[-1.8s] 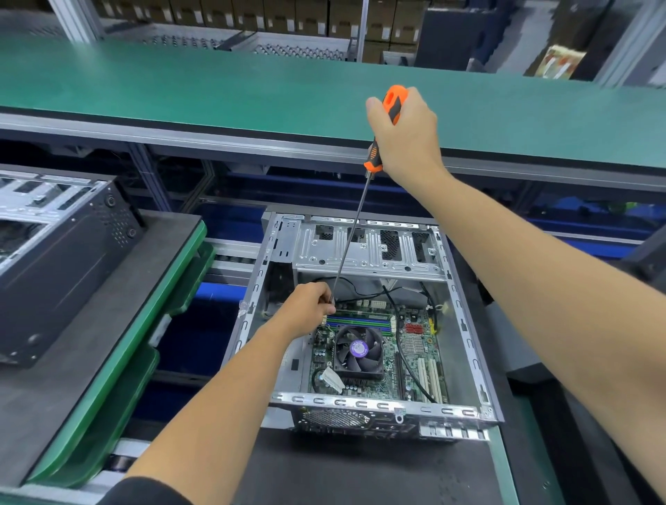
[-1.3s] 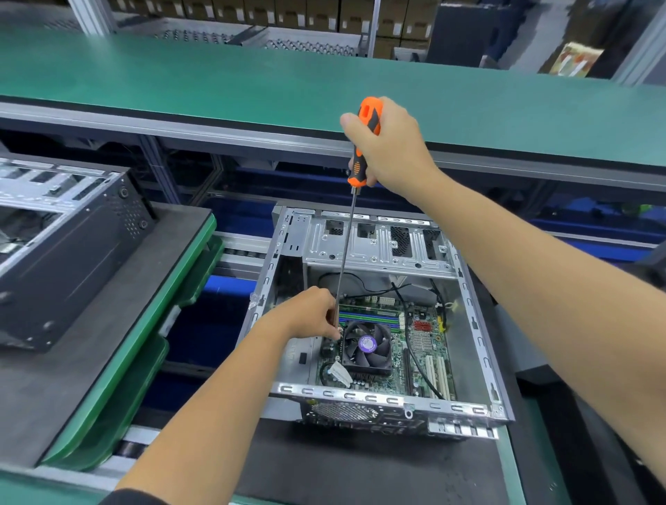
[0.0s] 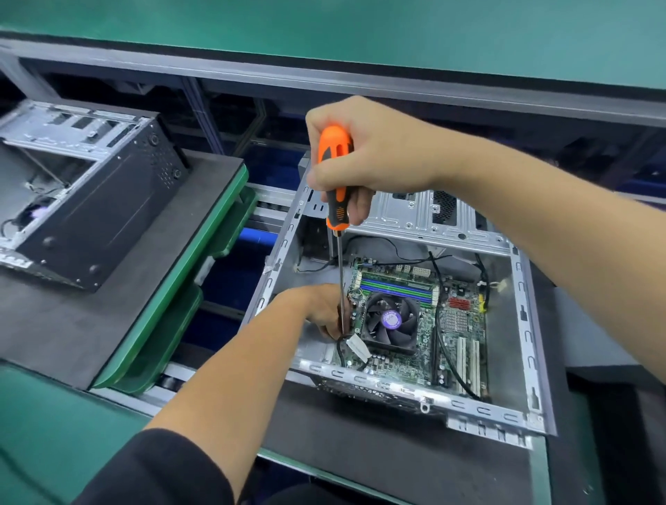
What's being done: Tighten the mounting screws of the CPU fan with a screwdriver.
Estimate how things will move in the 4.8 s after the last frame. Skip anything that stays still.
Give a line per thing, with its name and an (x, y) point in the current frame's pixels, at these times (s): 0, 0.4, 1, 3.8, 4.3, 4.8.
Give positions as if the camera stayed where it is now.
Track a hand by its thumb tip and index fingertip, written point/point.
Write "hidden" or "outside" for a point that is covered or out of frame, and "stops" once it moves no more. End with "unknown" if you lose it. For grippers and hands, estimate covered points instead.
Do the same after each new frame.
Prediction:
orange and black screwdriver: (337, 224) (337, 230) (339, 241) hidden hidden (343, 283)
left hand: (334, 333)/(343, 330) (333, 344)/(342, 335) (330, 359)/(338, 350) unknown
right hand: (312, 179)/(325, 165) (314, 182)/(324, 171) (319, 189)/(331, 177) unknown

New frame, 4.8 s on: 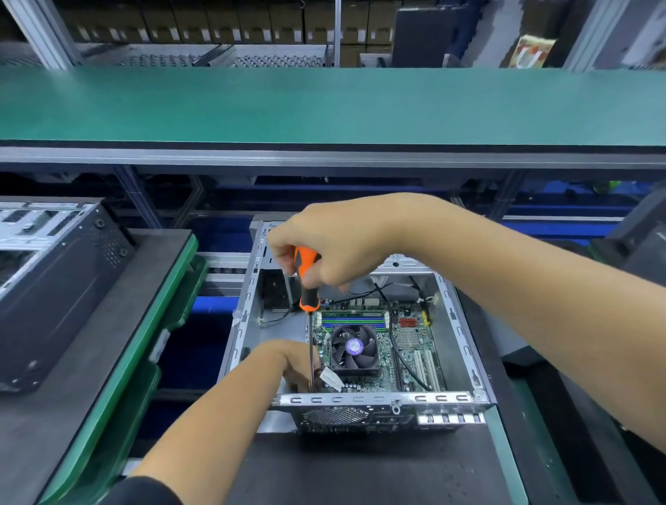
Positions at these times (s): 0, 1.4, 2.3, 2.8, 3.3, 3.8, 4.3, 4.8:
orange and black screwdriver: (309, 306) (574, 121) (613, 280) (604, 277) (604, 284) (634, 243) (627, 99) (444, 134)
left hand: (305, 393)/(306, 388) (479, 295)/(467, 304) (501, 382)/(489, 354) (486, 363)/(487, 351) (494, 359)/(490, 352) (512, 328)/(501, 323) (457, 253)/(466, 259) (364, 294)/(366, 287)
right hand: (304, 270)/(293, 266) (568, 26)/(616, 43) (603, 235)/(620, 232) (590, 232)/(609, 229) (589, 239)/(611, 240) (625, 184)/(655, 192) outside (447, 41)/(478, 51)

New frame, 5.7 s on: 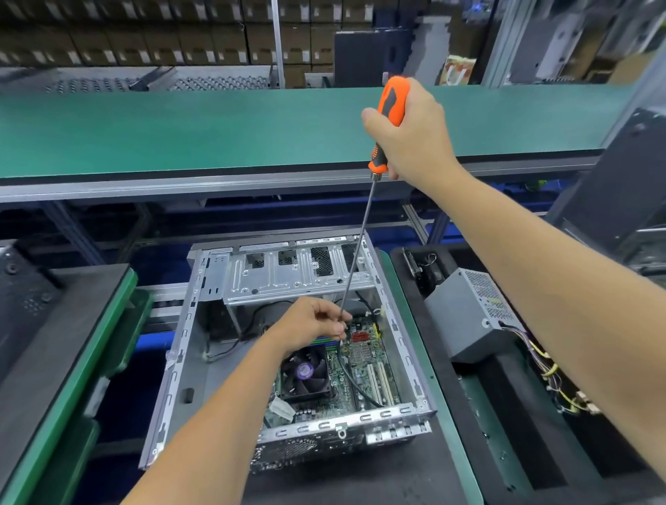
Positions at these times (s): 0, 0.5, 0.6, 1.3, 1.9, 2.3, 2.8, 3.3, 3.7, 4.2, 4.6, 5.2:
orange and black screwdriver: (377, 171) (364, 204) (361, 213) (359, 245) (363, 252) (361, 250) (352, 255) (348, 252) (352, 253) (356, 254) (357, 252) (361, 258)
left hand: (338, 328)/(338, 327) (354, 334)/(352, 336) (354, 340)/(351, 340) (349, 347)/(351, 344) (340, 338)/(351, 345) (339, 340)/(352, 340) (341, 340)/(352, 343) (334, 328)/(342, 334) (351, 343)/(348, 341) (341, 341)/(343, 336) (337, 341)/(342, 336) (340, 341)/(343, 328)
right hand: (369, 102)/(388, 107) (346, 148)/(368, 150) (342, 162)/(365, 165) (337, 204)/(357, 204) (341, 218)/(363, 214) (347, 216)/(346, 207) (345, 214)/(341, 227) (344, 217)/(344, 224) (349, 218)/(344, 225) (343, 210)/(360, 219) (343, 210)/(358, 221) (364, 223)/(357, 225)

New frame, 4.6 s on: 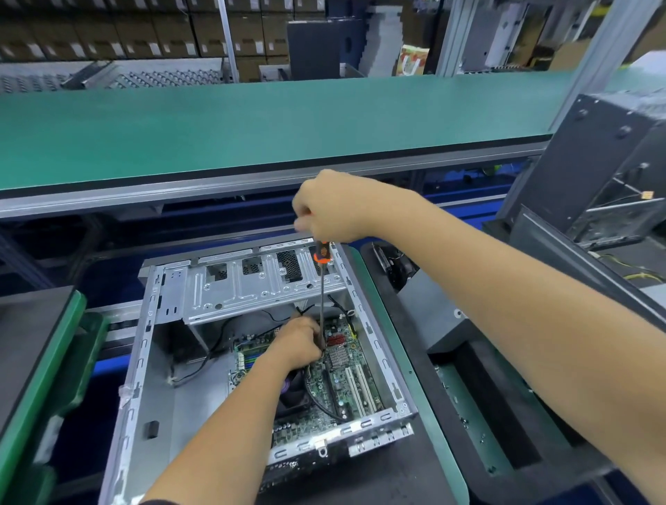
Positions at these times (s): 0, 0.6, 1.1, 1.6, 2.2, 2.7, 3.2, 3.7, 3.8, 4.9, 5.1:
orange and black screwdriver: (323, 259) (327, 264) (329, 268) (330, 270) (340, 219) (468, 174) (487, 245) (485, 247) (481, 247) (301, 182) (296, 198)
left hand: (313, 347)/(317, 342) (315, 348)/(318, 333) (313, 346)/(315, 339) (319, 346)/(319, 338) (336, 312)/(327, 331) (451, 312)/(421, 320) (426, 374)/(416, 353) (411, 367)/(412, 349) (413, 362)/(414, 350) (314, 327)/(314, 335) (318, 330)/(313, 336)
right hand: (305, 215)/(321, 226) (327, 228)/(320, 229) (330, 231)/(322, 230) (319, 240)/(320, 222) (316, 164)/(350, 162) (451, 89)/(484, 115) (469, 194)/(496, 208) (468, 198)/(496, 210) (464, 198)/(490, 211) (260, 97)/(301, 121) (257, 119)/(296, 141)

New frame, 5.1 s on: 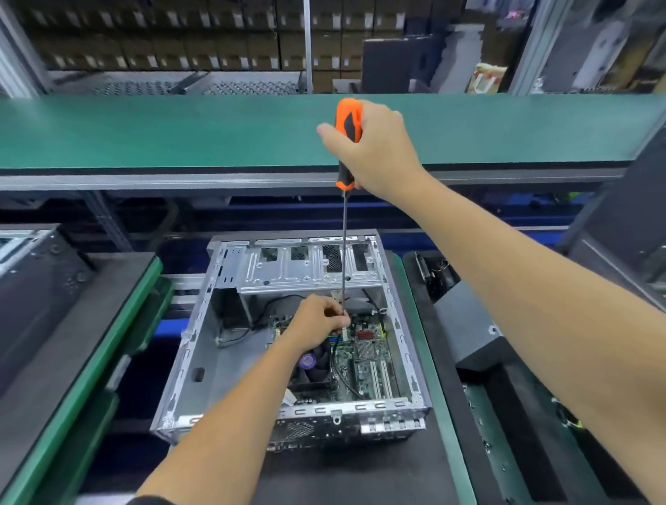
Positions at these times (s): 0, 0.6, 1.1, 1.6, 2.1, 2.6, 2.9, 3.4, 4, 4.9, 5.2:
orange and black screwdriver: (344, 188) (361, 196) (358, 206) (366, 206) (371, 204) (367, 205) (367, 207) (379, 207) (374, 238) (380, 251) (380, 250)
left hand: (349, 318)/(343, 322) (358, 317)/(349, 319) (353, 322)/(345, 324) (358, 323)/(352, 322) (352, 321)/(350, 324) (352, 320)/(346, 322) (353, 321)/(346, 321) (371, 332)/(372, 329) (375, 337)/(377, 329) (379, 342)/(382, 337) (368, 334)/(377, 335)
right hand: (322, 120)/(351, 140) (346, 135)/(367, 152) (341, 149)/(362, 165) (352, 148)/(371, 164) (361, 146)/(383, 164) (356, 148)/(378, 165) (356, 150)/(378, 167) (365, 149)/(381, 166) (351, 195)/(377, 202) (360, 215)/(382, 215) (363, 213)/(384, 215)

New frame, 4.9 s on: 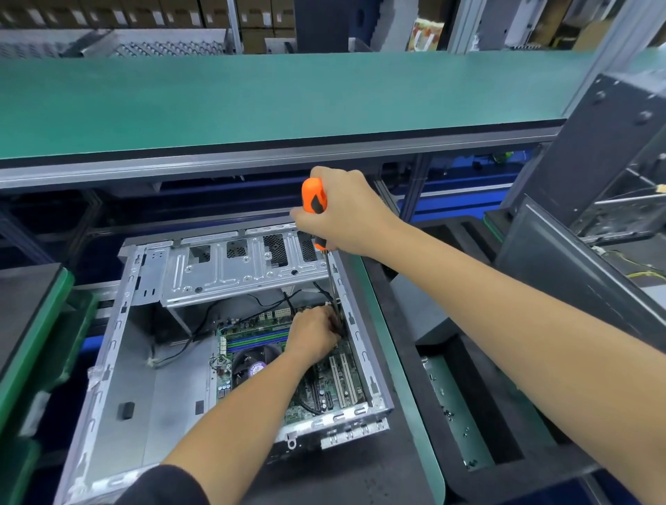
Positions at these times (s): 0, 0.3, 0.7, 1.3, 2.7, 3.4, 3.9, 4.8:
orange and black screwdriver: (322, 247) (322, 245) (327, 243) (328, 244) (318, 244) (323, 249) (327, 252) (315, 227)
left hand: (336, 335)/(339, 330) (324, 328)/(333, 327) (344, 331)/(336, 330) (337, 326)/(328, 331) (338, 329)/(331, 330) (335, 332)/(332, 334) (341, 331)/(330, 335) (342, 331)/(330, 336)
right hand: (293, 206)/(319, 204) (297, 203)/(321, 204) (302, 200)/(328, 201) (302, 198)/(330, 201) (275, 197)/(298, 189) (298, 196)/(321, 200) (302, 205)/(330, 199) (298, 201)/(318, 200)

